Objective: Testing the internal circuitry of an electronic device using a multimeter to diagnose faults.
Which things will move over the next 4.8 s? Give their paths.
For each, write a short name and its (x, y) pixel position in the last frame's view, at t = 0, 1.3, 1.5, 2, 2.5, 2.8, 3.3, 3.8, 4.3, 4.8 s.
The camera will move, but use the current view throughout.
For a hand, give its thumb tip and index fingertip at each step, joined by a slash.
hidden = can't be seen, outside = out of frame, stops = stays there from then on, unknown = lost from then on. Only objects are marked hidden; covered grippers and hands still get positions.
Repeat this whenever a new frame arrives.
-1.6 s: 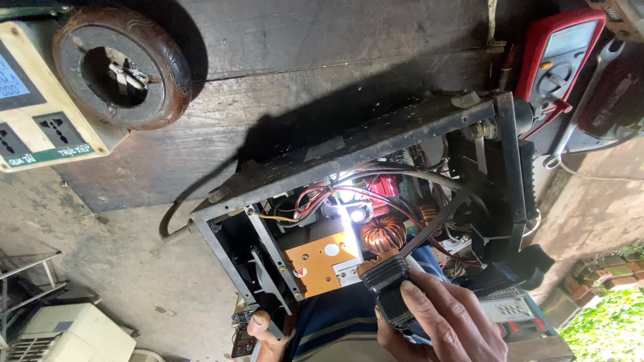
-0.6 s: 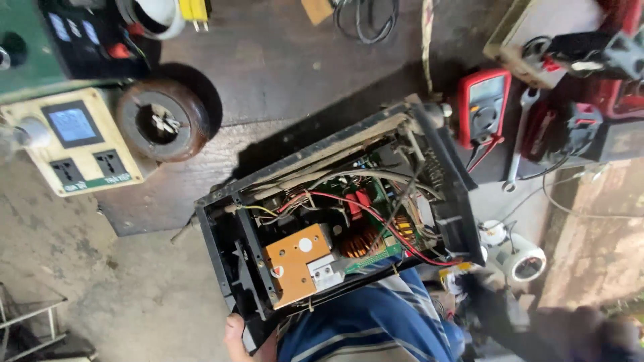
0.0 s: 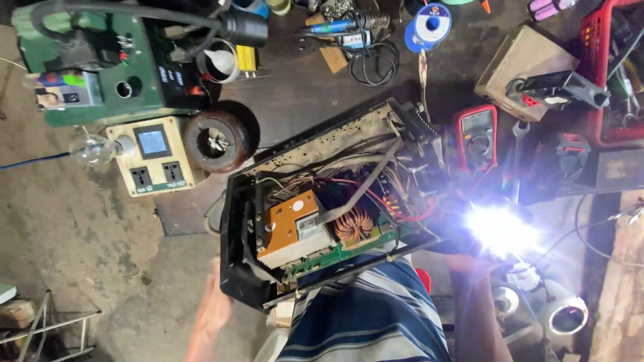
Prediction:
open black metal device chassis with circuit board: (337, 209) (336, 232) (327, 236) (332, 208) (336, 198) stops
black headlamp with blue straps: (495, 233) (485, 222) (469, 214) (408, 123) (442, 152) (480, 196) (446, 233) (411, 225) (329, 191) (269, 115)
left hand: (216, 258)/(234, 238) (238, 263)/(218, 223) (242, 251)/(237, 235) (234, 211)/(240, 219) (224, 212)/(214, 205) (340, 239)/(331, 212) (433, 247)/(423, 216) (400, 259)/(395, 201) (333, 226)/(328, 195) (288, 137)/(257, 117)
right hand: (507, 254)/(492, 252) (519, 216)/(496, 189) (502, 198)/(487, 186) (426, 73)/(412, 92) (473, 139)/(459, 116) (494, 202)/(479, 156) (504, 268)/(479, 190) (430, 212)/(434, 157) (523, 174)/(526, 151) (470, 219)/(472, 210)

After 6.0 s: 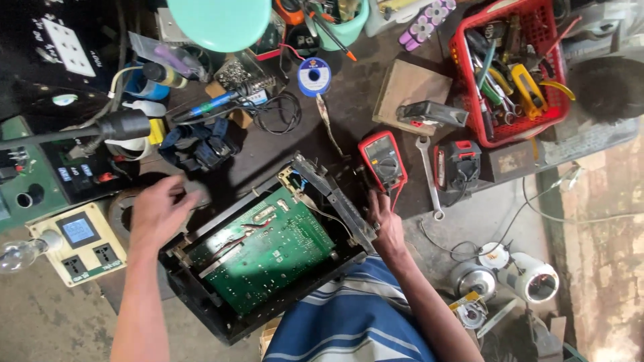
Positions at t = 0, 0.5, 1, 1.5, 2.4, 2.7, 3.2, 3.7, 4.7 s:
red multimeter probe: hidden (389, 214) (281, 293) (233, 324) (260, 302) (261, 299) (256, 298) stops
black multimeter probe: hidden (393, 224) (347, 290) (314, 276) (308, 304) (293, 308) (291, 298) (287, 298) (296, 297)
left hand: (200, 198)/(184, 185) (275, 274)/(271, 264) (294, 307)/(287, 298) (242, 329)/(241, 319) (267, 303)/(260, 289) (268, 302)/(260, 288) (261, 299)/(261, 286) stops
right hand: (366, 215)/(371, 191) (391, 239)/(388, 228) (341, 305)/(332, 269) (316, 295)/(310, 260) (309, 303)/(291, 286) (299, 306)/(284, 298) (282, 293)/(278, 294) (280, 295)/(273, 291) (289, 300)/(282, 288)

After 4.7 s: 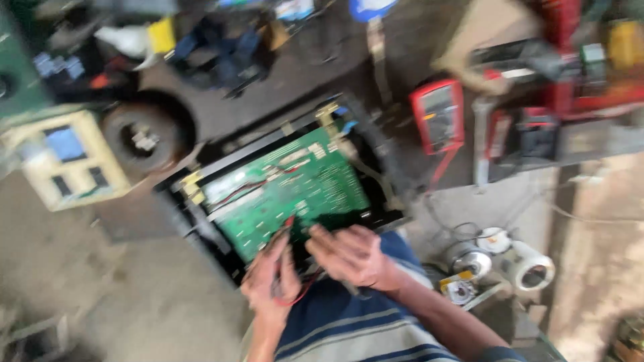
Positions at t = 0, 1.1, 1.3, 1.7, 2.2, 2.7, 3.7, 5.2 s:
right hand: (320, 259)/(310, 244) (311, 250)/(308, 244) (314, 252)/(311, 243) (313, 246)/(313, 241) (312, 246)/(314, 242) (312, 248)/(313, 242) (313, 245)/(310, 242) (315, 251)/(315, 243)

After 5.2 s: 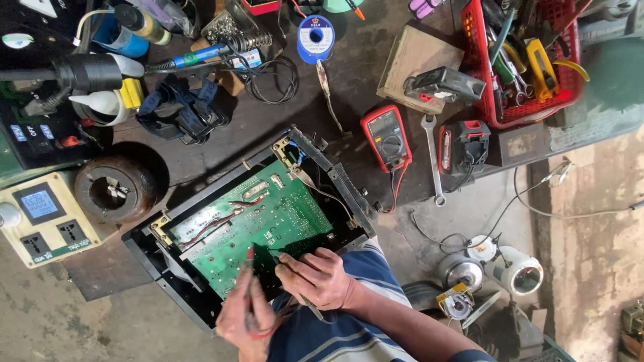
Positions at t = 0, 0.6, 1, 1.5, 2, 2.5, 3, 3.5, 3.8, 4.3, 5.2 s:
red multimeter probe: (248, 279) (259, 290) (273, 291) (270, 289) (268, 289) (252, 290) (263, 289) stops
black multimeter probe: (295, 282) (380, 266) (412, 169) (398, 159) (399, 158) (390, 269) (296, 288) (296, 286) stops
left hand: (254, 281)/(250, 270) (270, 297)/(259, 284) (281, 298)/(272, 285) (279, 296)/(271, 286) (277, 294)/(268, 284) (261, 293)/(253, 280) (267, 296)/(264, 282) stops
right hand: (279, 275)/(279, 268) (371, 269)/(361, 250) (395, 158)/(403, 148) (391, 147)/(391, 150) (395, 155)/(388, 151) (378, 257)/(369, 256) (285, 273)/(280, 276) (285, 267)/(282, 272) (283, 267)/(282, 272) stops

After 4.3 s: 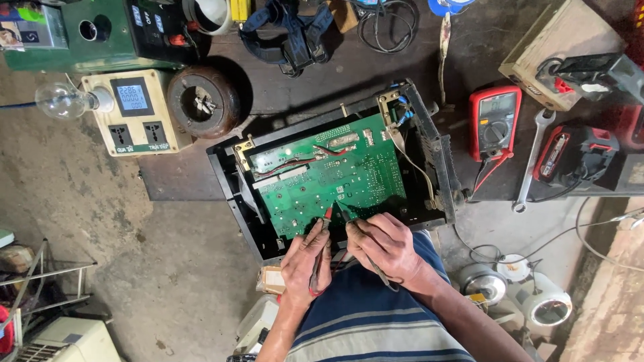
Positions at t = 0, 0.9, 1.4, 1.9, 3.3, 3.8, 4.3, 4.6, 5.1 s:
red multimeter probe: (322, 236) (321, 236) (321, 229) (323, 228) (324, 228) stops
left hand: (327, 243)/(326, 230) (326, 243)/(324, 229) (325, 239)/(323, 223) (326, 236)/(324, 221) (327, 233)/(325, 220) stops

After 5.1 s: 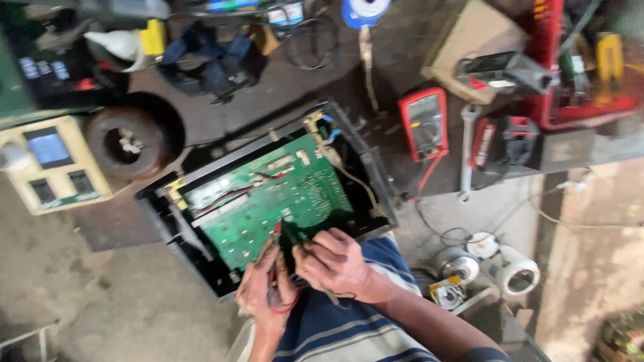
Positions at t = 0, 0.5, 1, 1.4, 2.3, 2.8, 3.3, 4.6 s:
red multimeter probe: (275, 251) (273, 250) (277, 257) (275, 261) (274, 261) (273, 260) (274, 260) (268, 263)
black multimeter probe: (310, 261) (310, 261) (313, 263) (326, 277) (441, 149) (435, 154) (434, 160) (308, 267)
left hand: (278, 256)/(276, 245) (280, 256)/(275, 245) (284, 262)/(277, 253) (283, 268)/(275, 255) (282, 266)/(274, 256) (282, 266)/(272, 256) (283, 263)/(275, 254) (277, 266)/(268, 257)
right hand: (295, 255)/(300, 254) (300, 247)/(308, 257) (301, 251)/(306, 255) (311, 267)/(312, 264) (432, 135)/(428, 137) (442, 150)/(426, 142) (417, 150)/(427, 142) (297, 256)/(293, 251)

